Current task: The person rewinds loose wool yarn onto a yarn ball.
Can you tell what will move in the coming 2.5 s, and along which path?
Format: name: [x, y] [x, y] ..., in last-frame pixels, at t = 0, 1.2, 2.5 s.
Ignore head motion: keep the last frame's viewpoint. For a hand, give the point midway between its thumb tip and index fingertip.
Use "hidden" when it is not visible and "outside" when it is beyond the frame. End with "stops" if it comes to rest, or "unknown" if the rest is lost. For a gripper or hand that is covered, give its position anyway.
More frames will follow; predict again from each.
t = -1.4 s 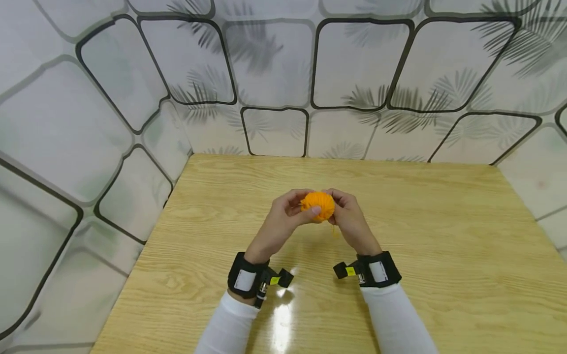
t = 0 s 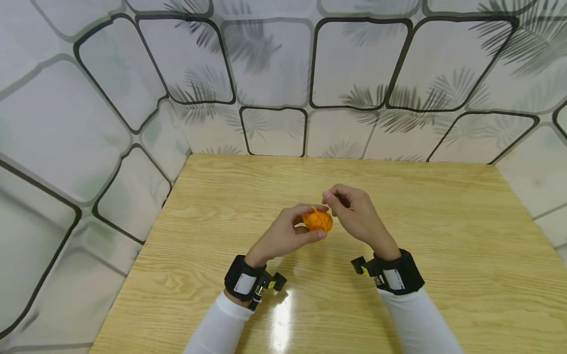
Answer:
orange yarn ball: [317, 220] [317, 218] [315, 205]
left hand: [326, 223] [321, 214] [313, 210]

